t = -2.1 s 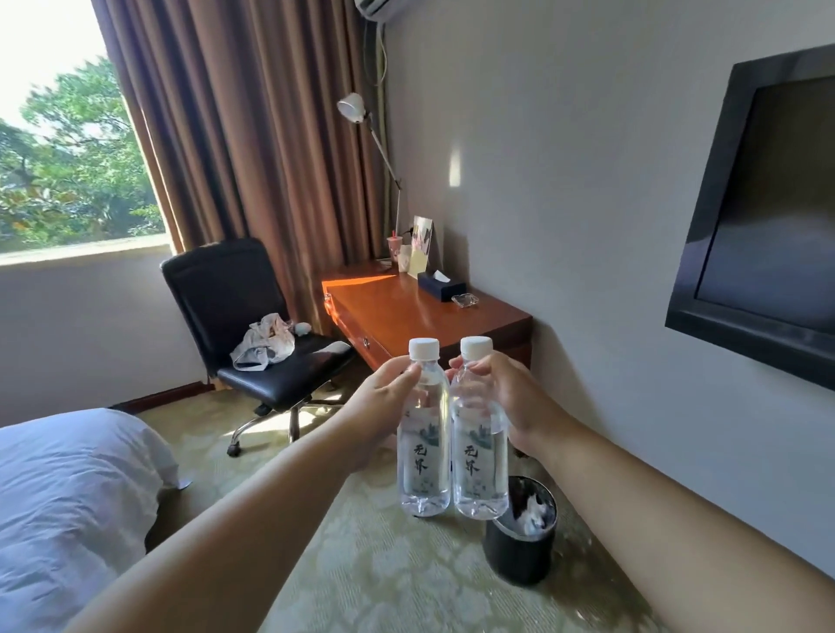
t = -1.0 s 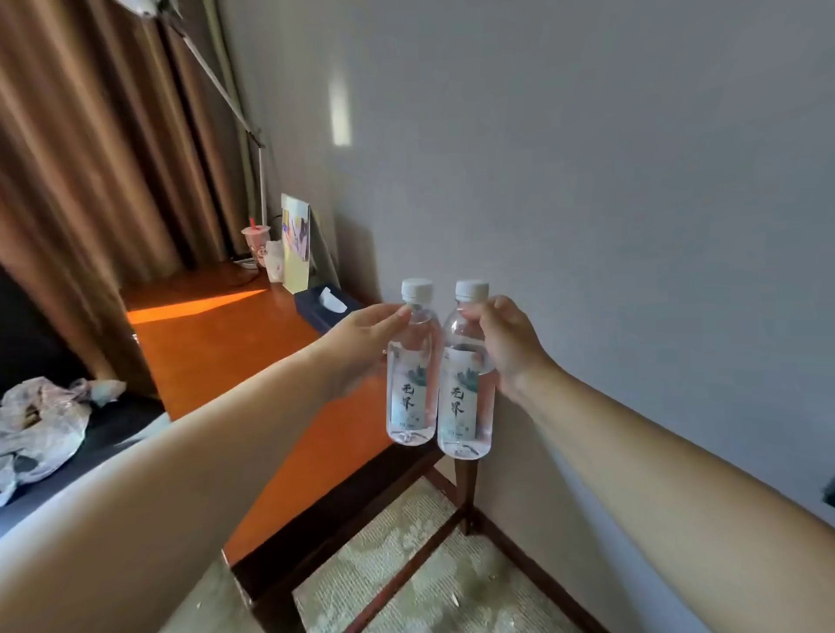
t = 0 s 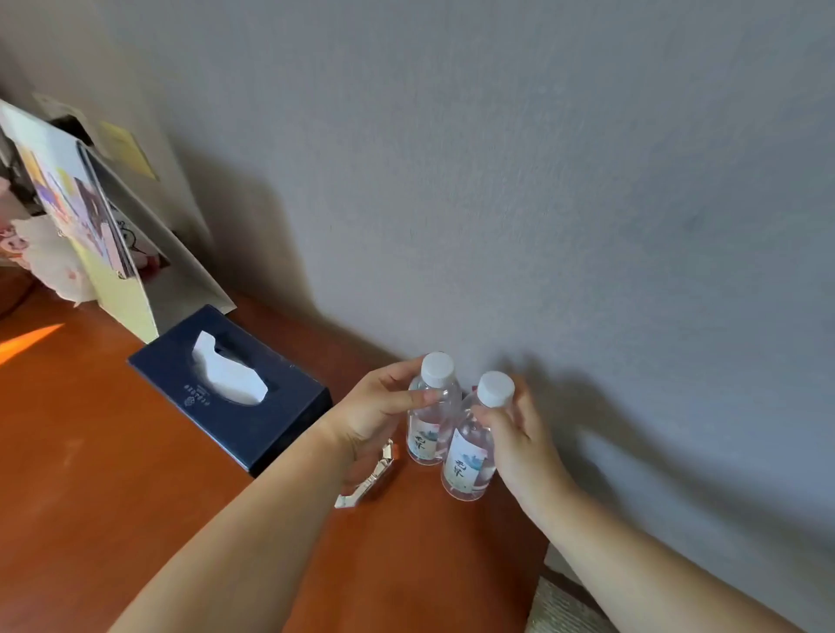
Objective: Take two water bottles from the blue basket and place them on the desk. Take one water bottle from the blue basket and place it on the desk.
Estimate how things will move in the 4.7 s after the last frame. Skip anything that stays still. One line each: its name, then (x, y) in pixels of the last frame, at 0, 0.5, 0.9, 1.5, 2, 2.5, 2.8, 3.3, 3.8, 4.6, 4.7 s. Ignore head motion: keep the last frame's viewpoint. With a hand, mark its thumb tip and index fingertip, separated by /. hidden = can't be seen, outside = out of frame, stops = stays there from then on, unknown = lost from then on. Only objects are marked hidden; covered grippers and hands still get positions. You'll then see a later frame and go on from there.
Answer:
clear water bottle with white cap: (432, 414) (422, 417) (421, 420) (444, 464) hidden hidden hidden hidden hidden hidden hidden
clear water bottle with white cap: (476, 441) (459, 436) (462, 446) (476, 462) hidden hidden hidden hidden hidden hidden hidden
left hand: (438, 400)/(448, 371) (425, 414)/(437, 383) (424, 415)/(436, 380) (484, 366)/(551, 322) unknown
right hand: (471, 407)/(472, 388) (463, 428)/(459, 397) (453, 443)/(462, 408) (569, 502)/(577, 452) unknown

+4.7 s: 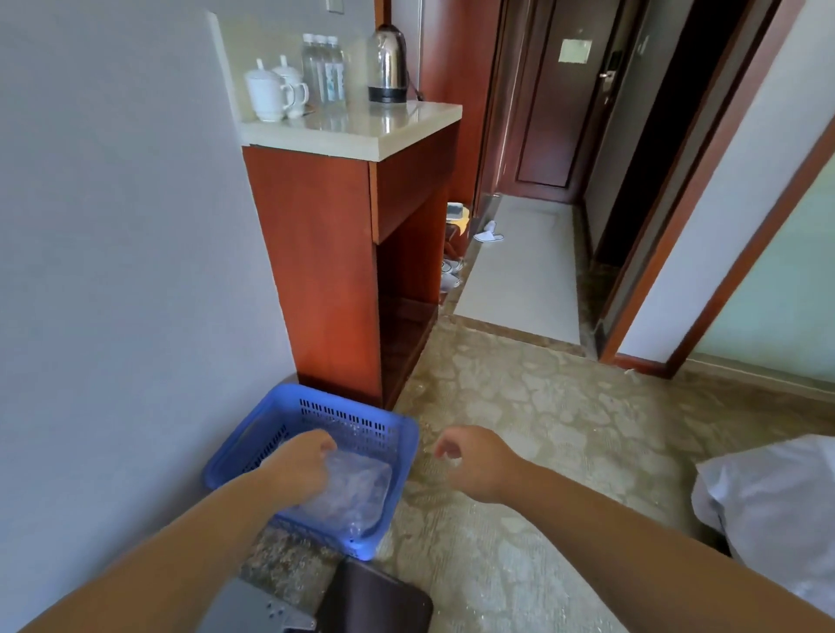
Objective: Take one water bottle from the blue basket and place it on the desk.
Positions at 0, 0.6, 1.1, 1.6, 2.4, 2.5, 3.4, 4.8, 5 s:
clear water bottle with white cap: hidden hidden hidden (291, 483) (291, 483) (291, 483) (285, 485) (348, 311) (465, 479)
left hand: (323, 465)/(336, 450) (329, 383)/(320, 366) (346, 398)/(335, 390) (310, 394)/(291, 390) (302, 493)/(298, 493) (295, 492)/(293, 495) (297, 488)/(291, 505) (364, 398)/(340, 385) (452, 552)/(429, 549)
right hand: (457, 471)/(437, 453) (420, 371)/(399, 357) (415, 346)/(391, 346) (370, 359)/(350, 354) (332, 463)/(323, 464) (324, 465)/(315, 462) (300, 475)/(297, 470) (360, 372)/(249, 394) (449, 520)/(335, 620)

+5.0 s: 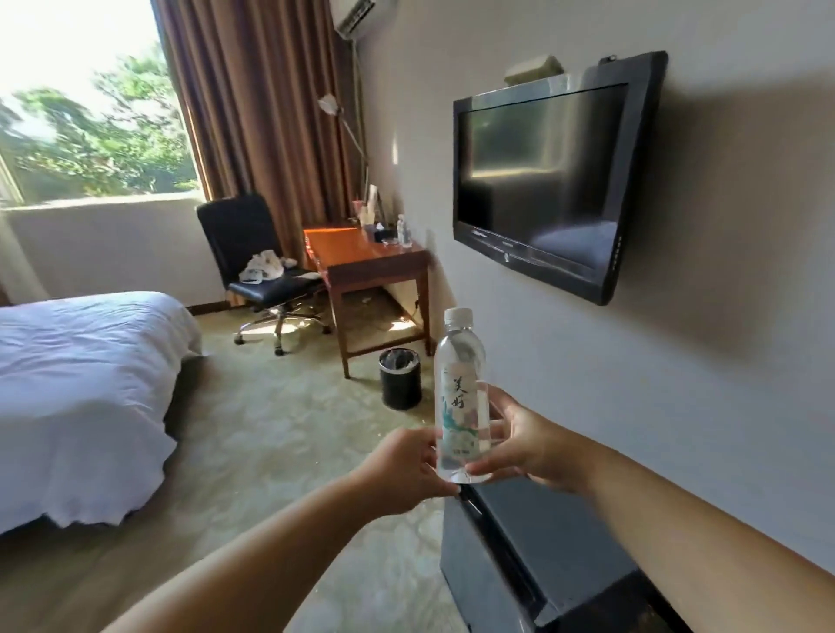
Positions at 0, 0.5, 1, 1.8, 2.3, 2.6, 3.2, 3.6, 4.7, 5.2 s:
clear water bottle with white cap: (462, 398) (234, 316) (282, 264) (312, 226) (318, 214) (345, 214) (394, 211) (404, 222) (410, 238) (408, 233)
left hand: (457, 494)/(465, 461) (234, 382)/(241, 361) (281, 309)/(287, 297) (307, 254)/(310, 249) (312, 236)/(315, 232) (336, 234)/(341, 231) (386, 228)/(389, 229) (397, 239)/(404, 238) (400, 250)/(406, 248) (407, 240)/(411, 243)
right hand: (468, 476)/(464, 385) (236, 368)/(260, 312) (285, 296)/(291, 264) (310, 247)/(319, 228) (312, 232)/(325, 217) (339, 231)/(351, 217) (384, 224)/(398, 215) (395, 231)/(403, 229) (405, 250)/(415, 246) (407, 243)/(418, 244)

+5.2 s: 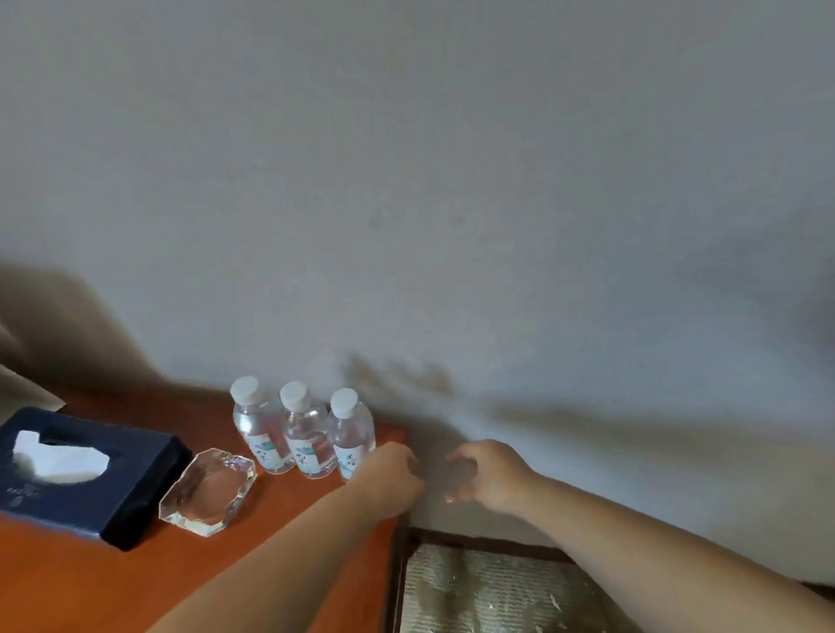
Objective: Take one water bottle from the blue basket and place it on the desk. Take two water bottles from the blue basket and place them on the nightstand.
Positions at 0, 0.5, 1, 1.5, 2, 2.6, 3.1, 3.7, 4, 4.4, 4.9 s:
left hand: (423, 484)/(418, 469) outside unknown
right hand: (441, 499)/(444, 454) outside unknown

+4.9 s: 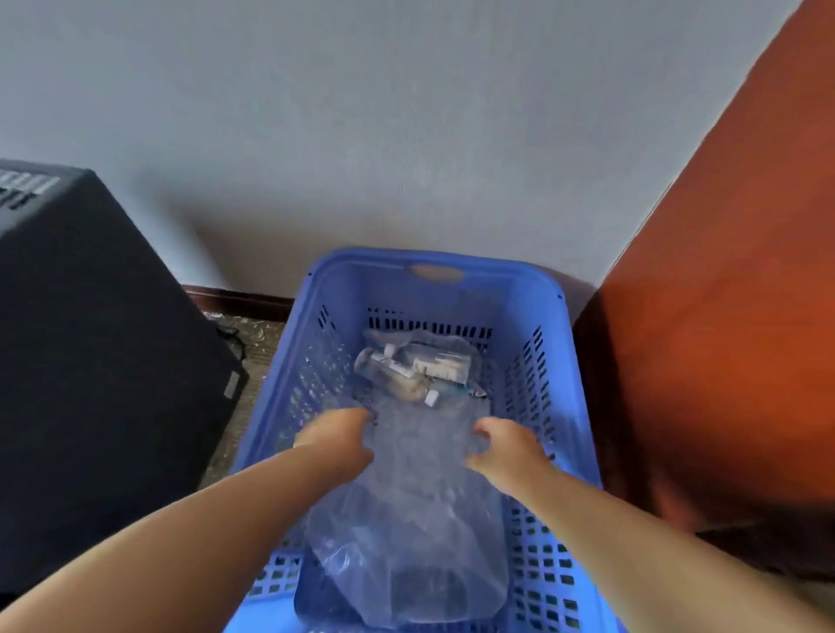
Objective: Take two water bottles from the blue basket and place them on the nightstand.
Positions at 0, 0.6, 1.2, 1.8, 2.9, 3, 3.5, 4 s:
clear water bottle with white cap: (394, 377) (394, 377) (394, 377) (404, 410) (399, 384) (395, 358) hidden hidden
clear water bottle with white cap: (433, 363) (433, 363) (433, 363) (431, 362) (469, 384) (469, 360) hidden hidden
left hand: (367, 448)/(372, 415) (378, 431)/(379, 415) (376, 411)/(377, 391) (417, 428)/(402, 403) (418, 394)/(399, 372) (419, 355)/(399, 341) unknown
right hand: (458, 456)/(467, 434) (432, 422)/(447, 406) (414, 405)/(420, 394) (428, 349)/(437, 353) (444, 400)/(456, 397) (443, 381)/(450, 373) unknown

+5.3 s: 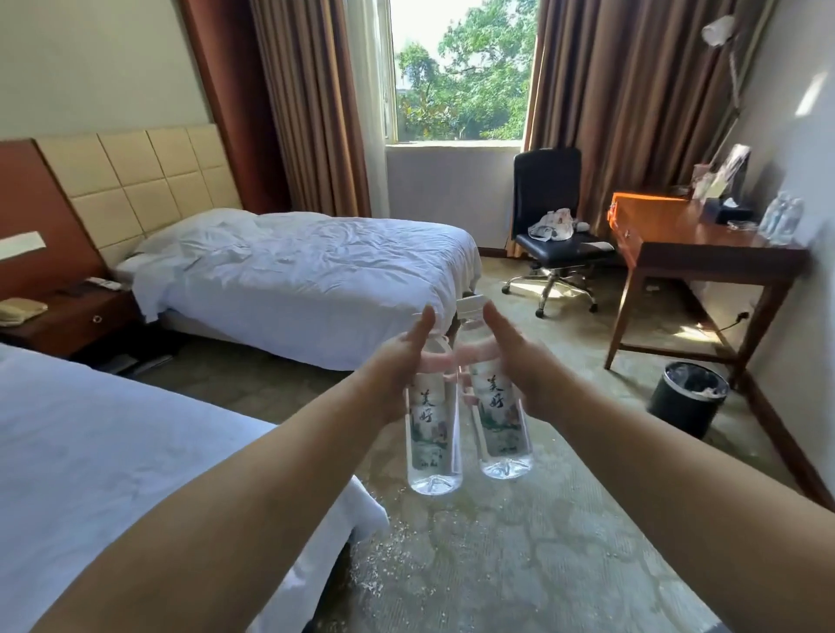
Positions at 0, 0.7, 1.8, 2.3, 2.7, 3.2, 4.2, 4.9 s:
clear water bottle with white cap: (432, 409) (411, 270) (258, 227) (204, 206) (156, 217) (81, 212) (12, 236) (12, 262)
clear water bottle with white cap: (493, 393) (439, 255) (276, 221) (220, 196) (171, 205) (99, 204) (36, 231) (29, 263)
left hand: (438, 310)/(448, 343) (392, 213)/(402, 241) (252, 196)/(250, 209) (188, 184)/(191, 185) (146, 197)/(142, 194) (78, 201)/(73, 197) (8, 231)/(8, 230) (15, 260)/(15, 260)
right hand: (473, 306)/(458, 332) (426, 205)/(413, 234) (255, 201)/(257, 206) (200, 183)/(196, 178) (151, 194)/(147, 190) (84, 196)/(81, 190) (30, 229)/(27, 223) (33, 260)/(28, 261)

